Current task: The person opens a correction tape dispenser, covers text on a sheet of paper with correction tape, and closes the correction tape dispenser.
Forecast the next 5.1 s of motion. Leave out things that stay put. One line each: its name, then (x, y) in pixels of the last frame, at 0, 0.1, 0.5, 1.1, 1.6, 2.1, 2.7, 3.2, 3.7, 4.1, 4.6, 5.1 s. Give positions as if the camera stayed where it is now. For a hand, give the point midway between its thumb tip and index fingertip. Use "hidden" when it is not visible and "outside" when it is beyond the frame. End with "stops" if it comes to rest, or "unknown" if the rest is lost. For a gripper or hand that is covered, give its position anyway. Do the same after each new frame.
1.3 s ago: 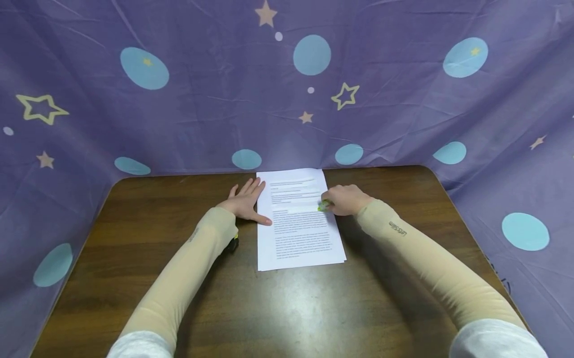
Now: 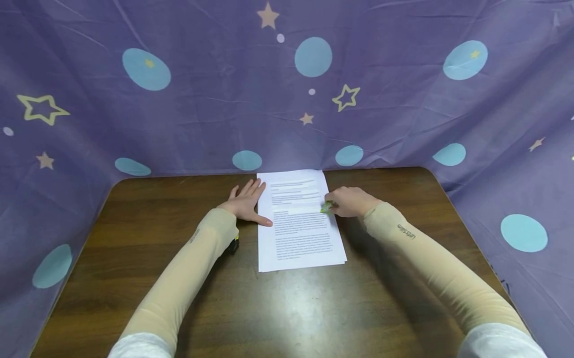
green correction tape dispenser: (326, 207) (323, 207) (309, 212) (305, 213) (308, 212) (321, 210) (329, 210) (329, 211) (328, 208) (327, 209) (322, 211) (322, 211)
left hand: (262, 202) (262, 202) (261, 201) (262, 201) (262, 201) (262, 201) (262, 201) (262, 201) (262, 197) (252, 197) stops
right hand: (324, 209) (320, 210) (307, 214) (306, 215) (310, 213) (321, 213) (327, 212) (328, 213) (326, 210) (325, 211) (320, 213) (319, 213)

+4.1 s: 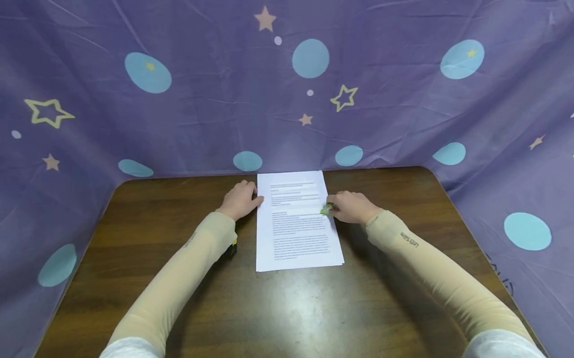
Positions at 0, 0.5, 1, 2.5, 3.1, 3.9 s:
green correction tape dispenser: (326, 209) (321, 211) (322, 211) (306, 217) (311, 217) (329, 215)
left hand: (253, 197) (247, 199) (249, 198) (261, 210) stops
right hand: (324, 211) (319, 212) (318, 213) (305, 219) (311, 218) (328, 218)

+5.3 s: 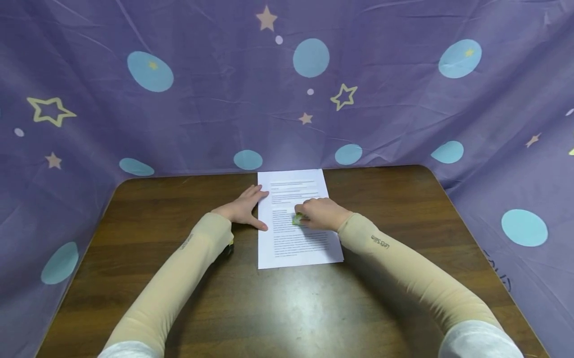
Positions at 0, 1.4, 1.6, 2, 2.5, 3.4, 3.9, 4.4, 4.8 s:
green correction tape dispenser: (298, 220) (304, 219) (305, 218) (313, 218) (325, 217) (326, 217) (309, 219) stops
right hand: (296, 221) (303, 220) (305, 220) (312, 220) (323, 219) (326, 217) (308, 222) stops

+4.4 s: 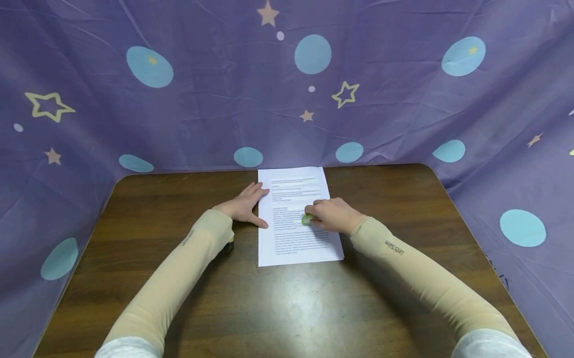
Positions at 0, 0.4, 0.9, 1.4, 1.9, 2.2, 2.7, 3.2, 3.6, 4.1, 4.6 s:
green correction tape dispenser: (307, 219) (307, 219) (312, 219) (320, 218) (331, 217) (335, 217) (327, 219) (308, 221) (298, 221) (283, 225) (277, 226)
right hand: (305, 222) (306, 221) (311, 221) (320, 220) (330, 219) (332, 218) (325, 220) (306, 222) (296, 223) (280, 226) (274, 227)

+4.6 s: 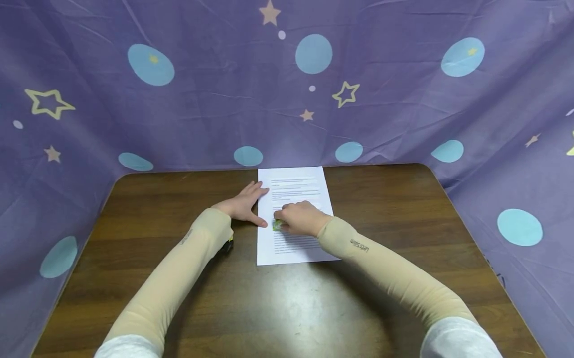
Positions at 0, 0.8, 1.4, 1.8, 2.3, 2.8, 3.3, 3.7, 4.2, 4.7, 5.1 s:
green correction tape dispenser: (277, 225) (283, 224) (283, 223) (277, 225) (279, 224) (295, 223) (303, 223) (302, 225) (287, 228) (284, 230) (291, 229)
right hand: (274, 226) (282, 226) (282, 224) (275, 226) (278, 224) (294, 224) (302, 224) (301, 226) (285, 230) (282, 229) (289, 230)

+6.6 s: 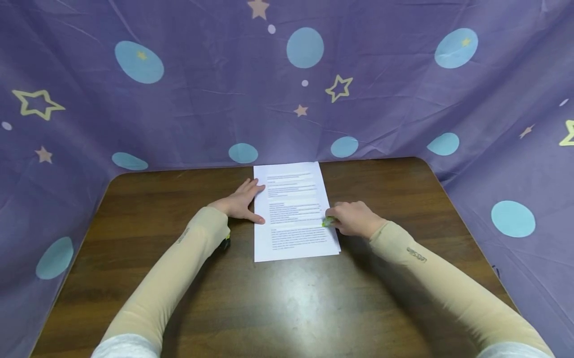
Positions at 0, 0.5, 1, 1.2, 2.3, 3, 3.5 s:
green correction tape dispenser: (328, 221) (330, 221) (322, 224) (317, 225) (275, 231) (282, 229) (298, 228)
right hand: (326, 223) (328, 222) (321, 224) (314, 226) (273, 232) (281, 229) (298, 229)

